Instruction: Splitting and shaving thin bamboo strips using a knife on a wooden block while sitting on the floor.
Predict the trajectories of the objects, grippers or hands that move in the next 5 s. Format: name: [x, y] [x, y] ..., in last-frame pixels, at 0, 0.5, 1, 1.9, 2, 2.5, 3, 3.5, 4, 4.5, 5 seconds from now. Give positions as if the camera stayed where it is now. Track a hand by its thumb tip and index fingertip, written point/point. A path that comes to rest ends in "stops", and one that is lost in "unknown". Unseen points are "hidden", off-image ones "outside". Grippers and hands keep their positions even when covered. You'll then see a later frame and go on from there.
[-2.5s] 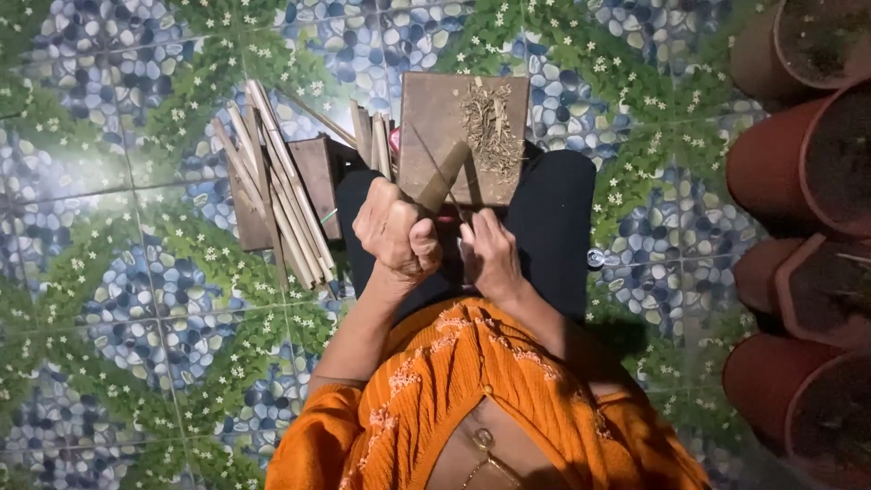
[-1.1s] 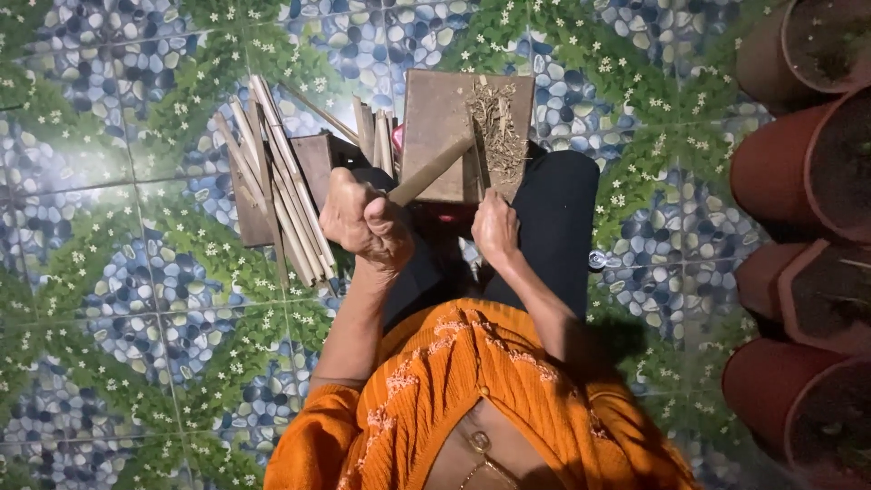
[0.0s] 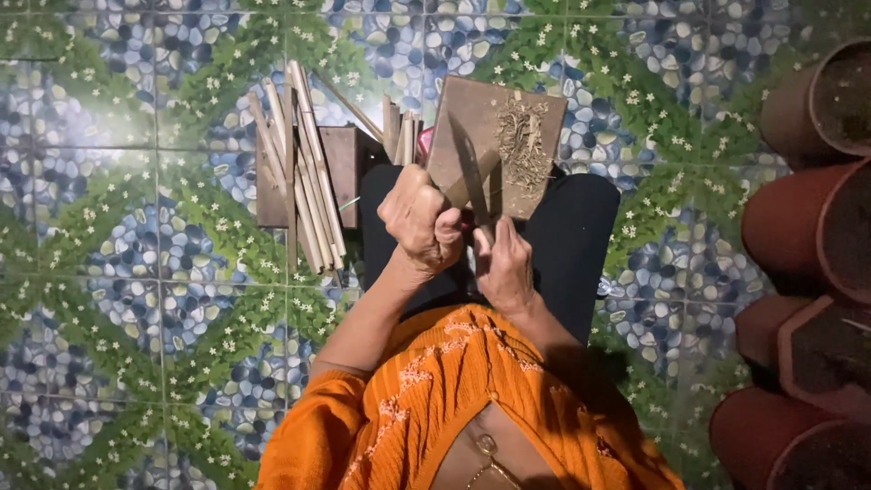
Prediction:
long-bladed knife: [480, 207] [500, 192] [495, 185] [497, 180] [504, 176] [488, 209] [508, 200] [492, 209] [504, 207] [501, 210] [473, 219]
flat bamboo strip: [459, 192] [453, 185] [447, 183] [448, 192] [447, 186] [446, 192] [452, 186] [457, 185] [442, 186] [437, 188] [435, 192]
left hand: [451, 225]/[440, 224] [436, 214]/[430, 213] [424, 203]/[423, 207] [434, 216]/[428, 217] [437, 218]/[430, 219] [444, 219]/[436, 222] [447, 218]/[437, 216] [450, 207]/[442, 207] [418, 199]/[424, 210] [396, 194]/[415, 182] [385, 205]/[399, 175]
right hand: [475, 233]/[486, 226] [495, 214]/[508, 202] [488, 206]/[503, 193] [491, 198]/[505, 184] [498, 197]/[511, 184] [476, 233]/[494, 219] [504, 222]/[513, 207] [482, 229]/[493, 217] [492, 230]/[509, 215] [495, 233]/[506, 221] [469, 244]/[476, 239]

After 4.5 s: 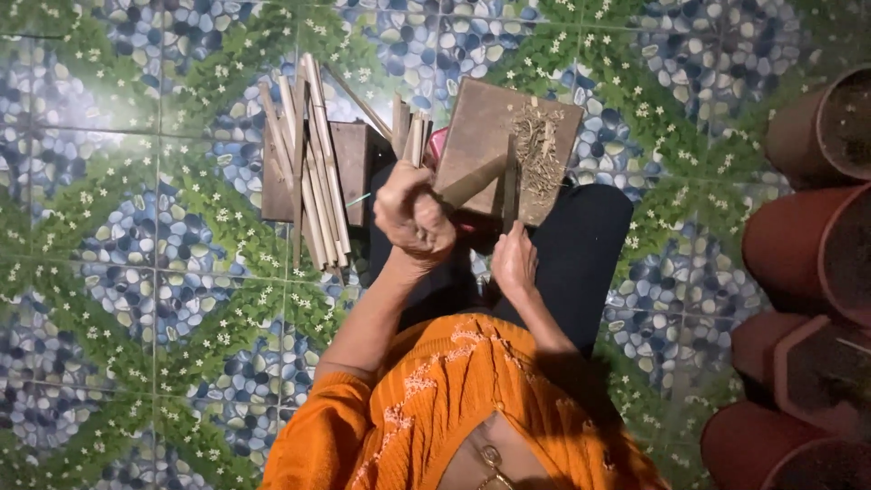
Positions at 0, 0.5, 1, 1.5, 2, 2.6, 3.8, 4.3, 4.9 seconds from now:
long-bladed knife: [510, 214] [485, 222] [477, 222] [508, 214] [506, 202] [498, 206] [507, 198] [509, 192] [510, 191]
flat bamboo strip: [461, 189] [460, 193] [466, 194] [460, 195] [468, 196] [469, 197] [470, 195] [472, 198] [479, 195]
left hand: [422, 193]/[437, 182] [410, 204]/[423, 174] [424, 221]/[432, 185] [415, 225]/[424, 191] [429, 229]/[441, 195] [427, 230]/[416, 201] [426, 223]/[448, 214] [445, 232]/[459, 230] [419, 231]/[460, 227]
right hand: [503, 237]/[515, 226] [480, 246]/[487, 242] [473, 255]/[484, 242] [503, 238]/[515, 221] [502, 230]/[510, 218] [491, 230]/[496, 220] [499, 224]/[508, 212] [507, 220]/[513, 206] [509, 221]/[514, 207]

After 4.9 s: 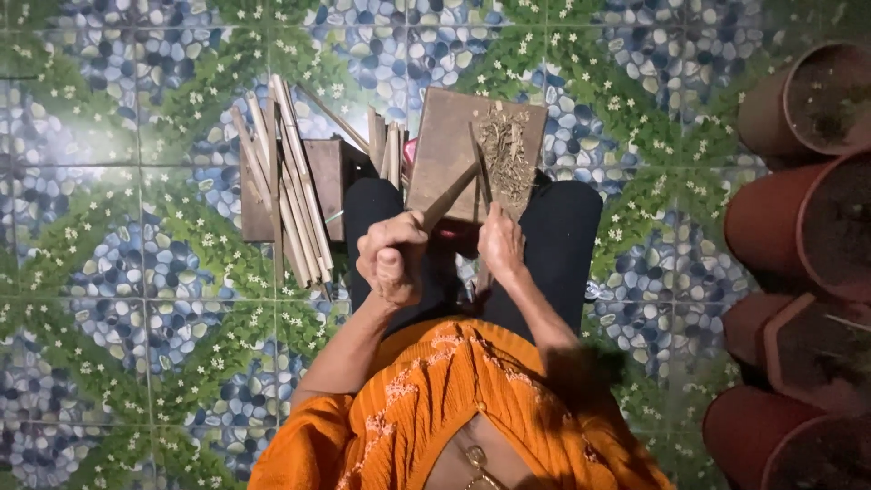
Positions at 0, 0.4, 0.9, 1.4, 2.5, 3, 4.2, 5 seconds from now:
long-bladed knife: [487, 197] [465, 220] [480, 211] [492, 201] [488, 191] [471, 210] [489, 183] [490, 188]
left hand: [383, 248]/[424, 240] [384, 231]/[427, 233] [398, 234]/[446, 233] [416, 243]/[460, 243] [404, 241]/[447, 241] [391, 231]/[434, 229] [389, 236]/[427, 234] [379, 233]/[420, 234]
right hand: [489, 227]/[493, 213] [462, 243]/[468, 240] [467, 238]/[475, 223] [489, 224]/[498, 212] [486, 216]/[490, 207] [470, 231]/[474, 224] [487, 210]/[495, 193] [491, 213]/[498, 194]

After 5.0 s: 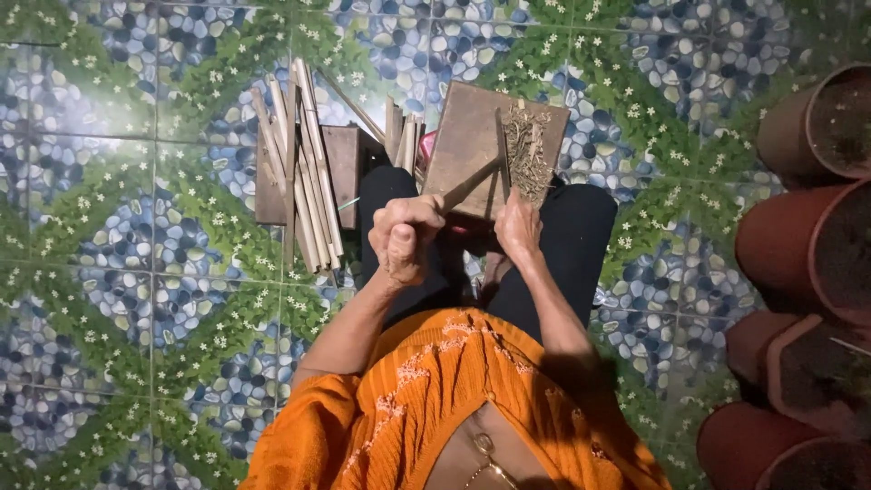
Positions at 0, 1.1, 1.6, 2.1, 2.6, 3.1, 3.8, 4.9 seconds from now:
long-bladed knife: [506, 184] [503, 194] [481, 218] [501, 200] [508, 196] [502, 206] [502, 201] [507, 192]
flat bamboo strip: [455, 196] [445, 190] [448, 191] [457, 195] [468, 199] [466, 196] [469, 197] [477, 225]
left hand: [402, 220]/[441, 224] [356, 199]/[396, 194] [366, 207]/[408, 210] [406, 220]/[443, 230] [437, 239]/[473, 248] [417, 241]/[460, 246] [430, 241]/[467, 250] [481, 302]/[500, 303]
right hand: [505, 209]/[514, 190] [499, 220]/[509, 207] [478, 238]/[479, 230] [496, 224]/[501, 209] [496, 223]/[508, 205] [493, 228]/[498, 213] [499, 230]/[507, 214] [518, 227]/[519, 217]

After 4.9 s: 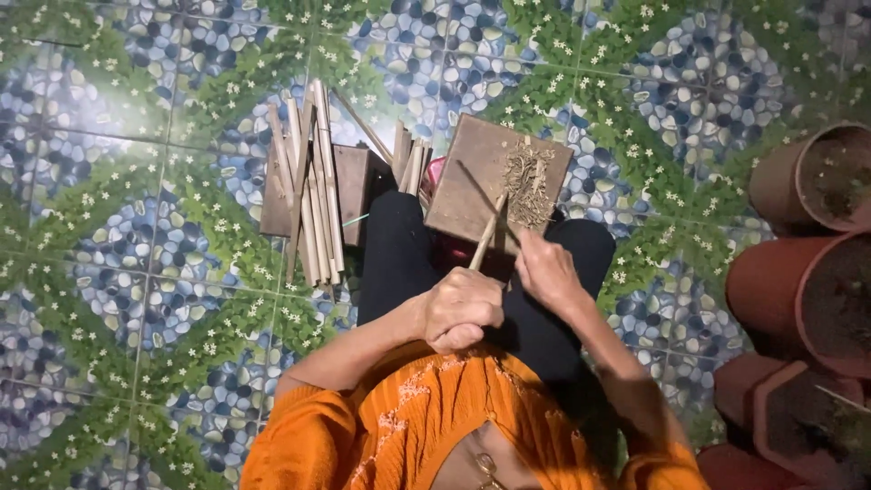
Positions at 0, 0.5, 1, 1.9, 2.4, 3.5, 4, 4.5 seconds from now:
long-bladed knife: [506, 222] [513, 224] [482, 247] [499, 222] [483, 233] [478, 233] [486, 230] [441, 234]
flat bamboo strip: [479, 255] [478, 252] [460, 240] [455, 253] [442, 234] [431, 219] [436, 212] [435, 214]
left hand: [479, 329]/[497, 331] [470, 326]/[487, 331] [425, 283]/[458, 292] [439, 314]/[459, 320] [398, 273]/[434, 284] [362, 237]/[406, 242] [367, 237]/[410, 249] [401, 246]/[417, 243]
right hand: [516, 256]/[517, 247] [519, 253]/[524, 242] [488, 273]/[489, 262] [497, 246]/[506, 225] [485, 254]/[487, 239] [472, 256]/[484, 238] [484, 256]/[494, 240] [441, 258]/[450, 254]

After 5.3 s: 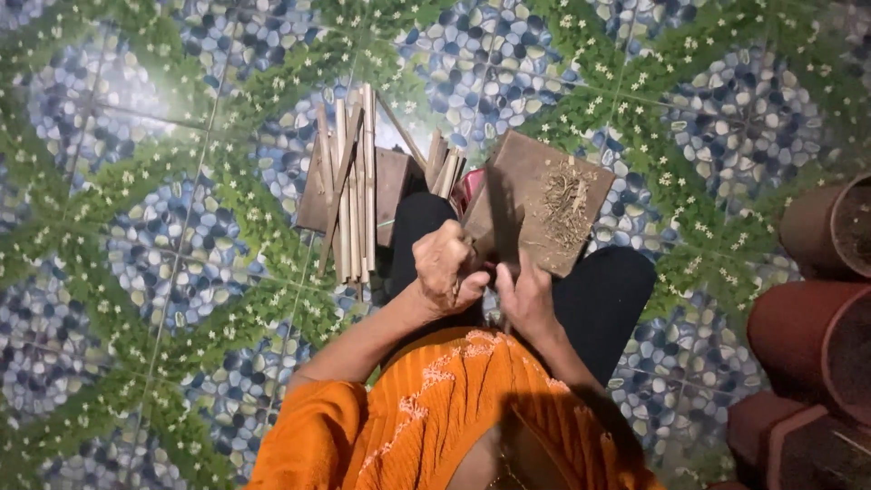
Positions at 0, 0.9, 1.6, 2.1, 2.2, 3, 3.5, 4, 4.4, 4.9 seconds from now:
long-bladed knife: [506, 245] [528, 247] [530, 239] [504, 270] [514, 252] [527, 238] [513, 252] [493, 260] [530, 240] [523, 233]
flat bamboo strip: [483, 246] [496, 262] [492, 262] [487, 262] [481, 260] [475, 253] [471, 243] [477, 243] [471, 239] [467, 238]
left hand: [480, 281]/[466, 271] [504, 320]/[483, 295] [490, 314]/[478, 289] [494, 305]/[473, 287] [481, 297]/[461, 283] [472, 282]/[442, 271] [459, 269]/[428, 259] [469, 264]/[435, 256] [461, 256]/[431, 246] [461, 252]/[428, 243]
right hand: [500, 267]/[506, 252] [522, 263]/[526, 247] [525, 253]/[531, 241] [503, 297]/[509, 282] [512, 276]/[517, 266] [529, 260]/[530, 254] [511, 265]/[513, 259] [497, 282]/[496, 275] [523, 261]/[532, 257] [520, 257]/[526, 242]

